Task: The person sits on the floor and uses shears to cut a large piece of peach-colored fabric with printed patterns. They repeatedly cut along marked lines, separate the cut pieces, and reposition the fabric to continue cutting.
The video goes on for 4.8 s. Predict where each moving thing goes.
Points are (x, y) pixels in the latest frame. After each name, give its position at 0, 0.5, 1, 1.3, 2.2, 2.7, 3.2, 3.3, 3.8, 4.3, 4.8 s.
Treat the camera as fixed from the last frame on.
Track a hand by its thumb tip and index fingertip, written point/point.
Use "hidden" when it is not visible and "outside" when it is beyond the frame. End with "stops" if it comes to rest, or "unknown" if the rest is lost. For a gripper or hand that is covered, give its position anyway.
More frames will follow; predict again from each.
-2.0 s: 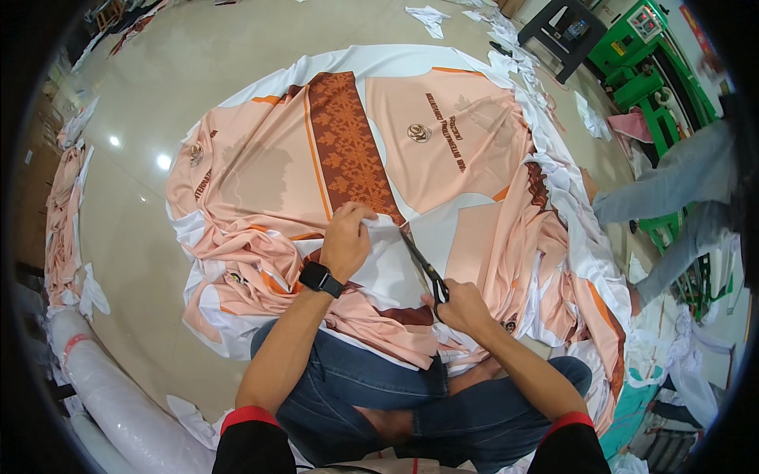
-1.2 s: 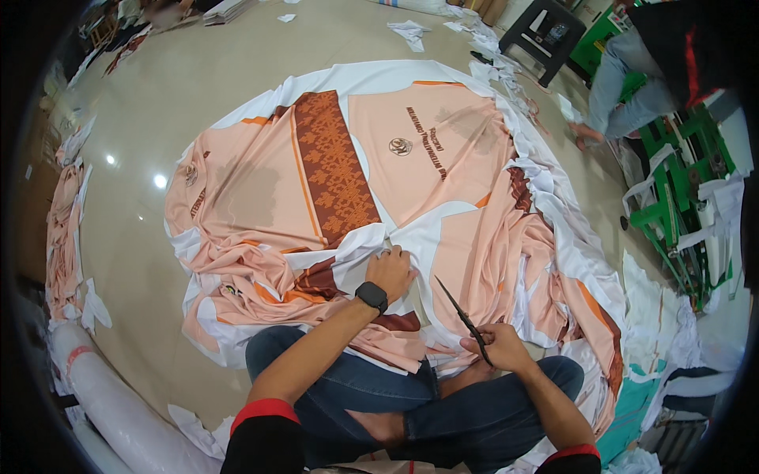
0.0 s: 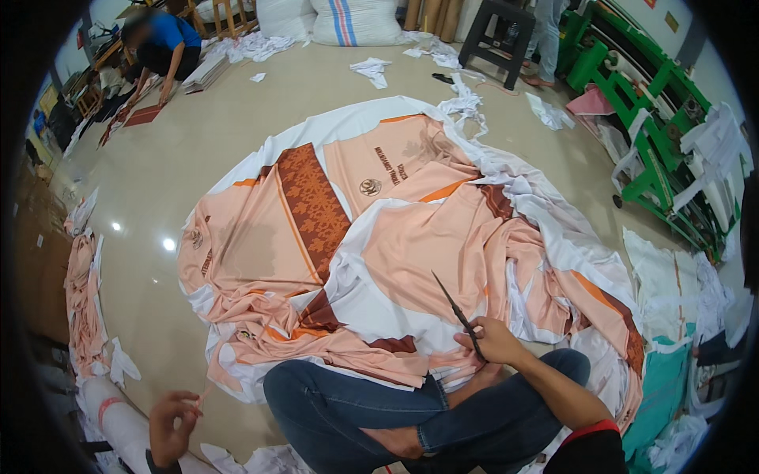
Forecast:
black-handled shears: (463, 319) (392, 306) (330, 471) (421, 362) (456, 155) (551, 73) (660, 41) (670, 53) (671, 95) (579, 166) (518, 158)
large peach printed fabric sheet: (415, 249) (423, 245) (441, 260) (430, 271) stops
bundle of white fabric scraps with orange strips: (464, 107) (481, 100) (498, 129) (474, 157) (449, 150) (515, 90) (612, 55) (613, 58) outside hidden hidden
left hand: (195, 414)/(196, 413) outside (363, 311)/(386, 320) (262, 408)/(269, 412) (322, 369)/(328, 372) (417, 302)/(404, 262) (531, 112)/(516, 92) (511, 77)/(516, 69) unknown
right hand: (455, 338)/(466, 335) (378, 333)/(385, 325) outside/(354, 473) (415, 393)/(421, 374) (461, 176)/(469, 165) (526, 76)/(540, 72) (630, 43)/(636, 39) (642, 48)/(646, 45) (670, 95)/(630, 74) (568, 182)/(556, 156) (516, 167)/(503, 156)

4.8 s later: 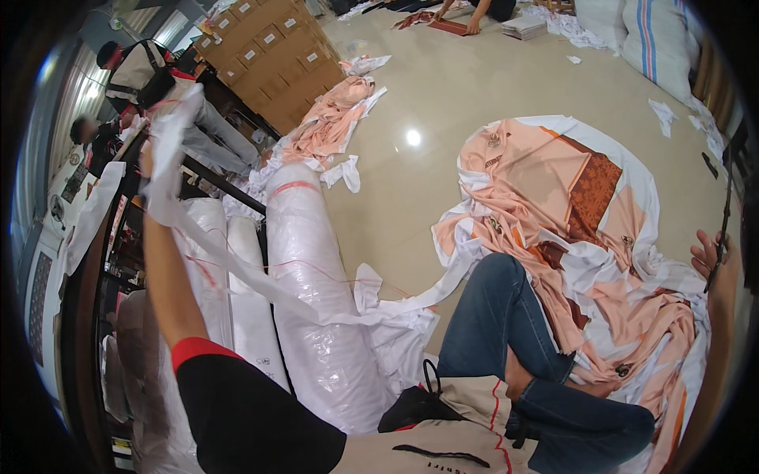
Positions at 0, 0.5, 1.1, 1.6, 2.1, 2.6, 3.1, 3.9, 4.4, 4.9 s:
black-handled shears: (722, 239) (719, 271) (699, 263) (675, 262) (699, 253) (538, 202) (654, 257) (651, 248) (716, 223) (631, 302)
large peach printed fabric sheet: (587, 261) (587, 261) (613, 284) (619, 292) (635, 280) (634, 262) (590, 251) (597, 256) (621, 242) (621, 241)
bundle of white fabric scraps with orange strips: (170, 160) (322, 265) (341, 274) stops
left hand: (173, 168)/(167, 169) (341, 253)/(332, 244) (374, 311)/(368, 286) (623, 256)/(625, 237) (637, 199)/(635, 205) (362, 201)/(360, 211) (472, 286)/(471, 272) (375, 362)/(367, 358) (598, 213)/(605, 201) (579, 241)/(585, 205)
right hand: (719, 241)/(716, 235) (712, 277)/(714, 275) (683, 279)/(691, 282) (661, 277)/(672, 279) (677, 263)/(688, 267) (532, 229)/(539, 217) (641, 270)/(649, 268) (648, 266)/(655, 263) (705, 231)/(711, 235) (630, 311)/(644, 293)

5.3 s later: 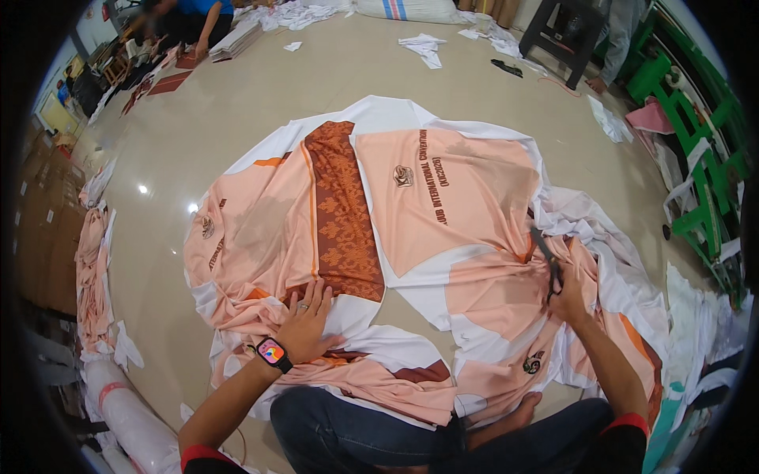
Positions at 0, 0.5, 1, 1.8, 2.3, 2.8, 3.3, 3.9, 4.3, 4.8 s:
black-handled shears: (549, 261) (514, 337) (478, 328) (493, 309) (495, 309) (496, 318) (438, 347) (430, 321) (424, 306) (416, 287)
large peach printed fabric sheet: (439, 255) (450, 257) (418, 266) (425, 252) (432, 252) (442, 275) (437, 275) (424, 272) (409, 265) (409, 265)
left hand: (343, 342)/(325, 288) (373, 358)/(343, 303) (387, 338)/(352, 278) (387, 154)/(371, 138) (388, 157)/(381, 142) (408, 332)/(404, 320) (404, 324)/(404, 318) (403, 327)/(404, 323) (393, 303)/(368, 262) unknown
right hand: (543, 290)/(551, 269) (534, 355)/(528, 325) (481, 356)/(494, 327) (493, 324)/(500, 289) (497, 323)/(504, 288) (492, 352)/(505, 326) (437, 356)/(439, 369) (422, 334)/(430, 346) (419, 316)/(428, 334) (410, 298)/(425, 318)

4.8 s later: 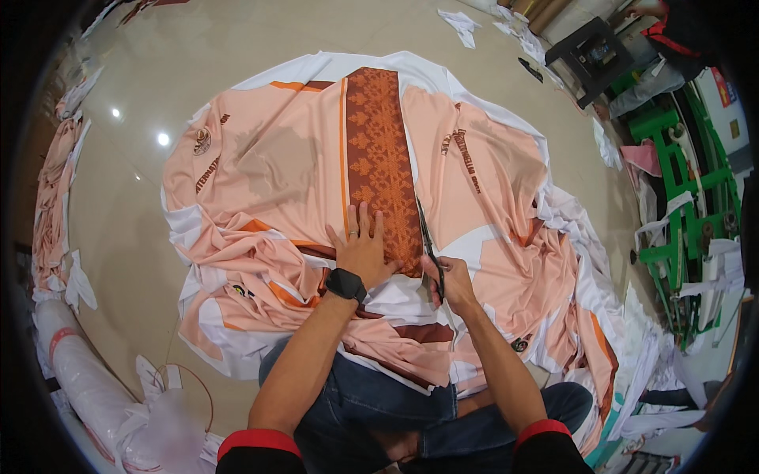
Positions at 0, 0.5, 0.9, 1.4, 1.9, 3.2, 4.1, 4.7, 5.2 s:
black-handled shears: (429, 246) (425, 229) (422, 211) (418, 202) (415, 183) (494, 186) (423, 252) (416, 238) (407, 210)
right hand: (425, 255)/(430, 279) (421, 237)/(429, 262) (419, 219)/(422, 246) (410, 200)/(417, 228) (410, 187)/(414, 210) (480, 208)/(497, 199) (420, 263)/(426, 284) (410, 243)/(421, 267) (404, 220)/(411, 245)

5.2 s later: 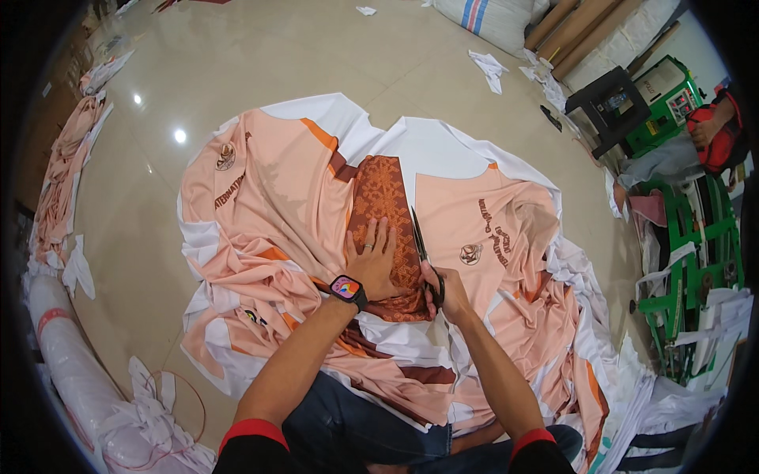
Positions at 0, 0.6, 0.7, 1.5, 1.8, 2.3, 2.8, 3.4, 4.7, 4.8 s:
black-handled shears: (425, 256) (418, 230) (417, 219) (407, 174) (405, 153) (398, 140) (396, 213) (553, 320) (512, 436) (458, 462)
large peach printed fabric sheet: (439, 270) (439, 270) (439, 270) (439, 270) (439, 270) (439, 270) (439, 270) (439, 270) (531, 318) (525, 321)
peach fabric panel with brown floral band: hidden hidden hidden hidden hidden hidden (280, 251) (326, 277) (70, 157) (70, 157)
left hand: (402, 291)/(389, 228) (405, 293)/(389, 229) (408, 294)/(389, 229) (406, 296)/(389, 232) (401, 299)/(389, 233) (405, 298)/(388, 234) (276, 353)/(290, 293) (362, 381)/(400, 338) (460, 324)/(459, 319) (425, 291)/(429, 286)
right hand: (421, 266)/(424, 290) (410, 229)/(415, 256) (408, 220)/(414, 246) (400, 165)/(406, 195) (398, 144)/(406, 171) (385, 135)/(398, 157) (386, 216)/(405, 238) (550, 340)/(544, 327) outside/(512, 449) outside/(460, 463)

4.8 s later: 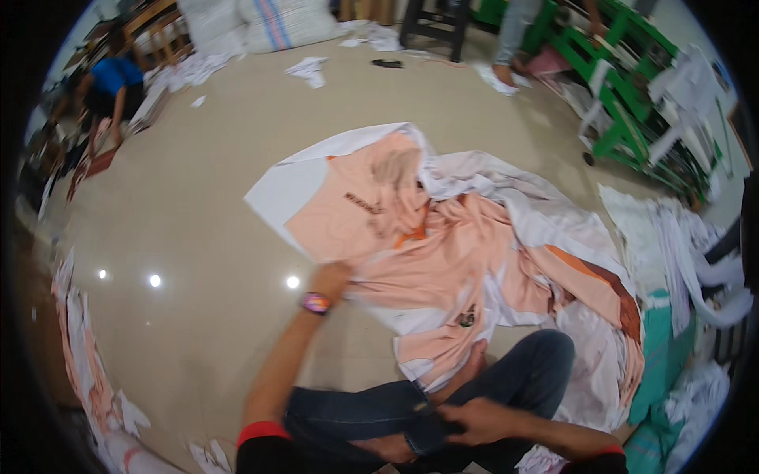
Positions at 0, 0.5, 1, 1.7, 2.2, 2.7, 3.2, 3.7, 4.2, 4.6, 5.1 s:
black-handled shears: (433, 415) (375, 449) hidden hidden hidden hidden hidden hidden hidden hidden hidden
large peach printed fabric sheet: (457, 249) (404, 289) (341, 302) (443, 289) (347, 297) (296, 243) (325, 221) (337, 223) (334, 221) (328, 205) (323, 208)
left hand: (342, 282)/(346, 276) (131, 322)/(129, 316) (213, 292)/(192, 264) (194, 281)/(189, 270) (138, 376)/(141, 374) (122, 243)/(115, 243) (242, 296)/(216, 269) (196, 238)/(176, 227) (222, 288)/(207, 252) (247, 307)/(224, 262) (211, 283)/(200, 255)
right hand: (448, 442)/(439, 415) (403, 454)/(396, 439) (472, 183)/(468, 177) (443, 179)/(452, 168) (478, 322)/(458, 308) (383, 65)/(392, 41) (424, 228)/(433, 192) (367, 179)/(376, 163) (422, 223)/(424, 189) (428, 226)/(426, 205) (442, 214)/(443, 192)

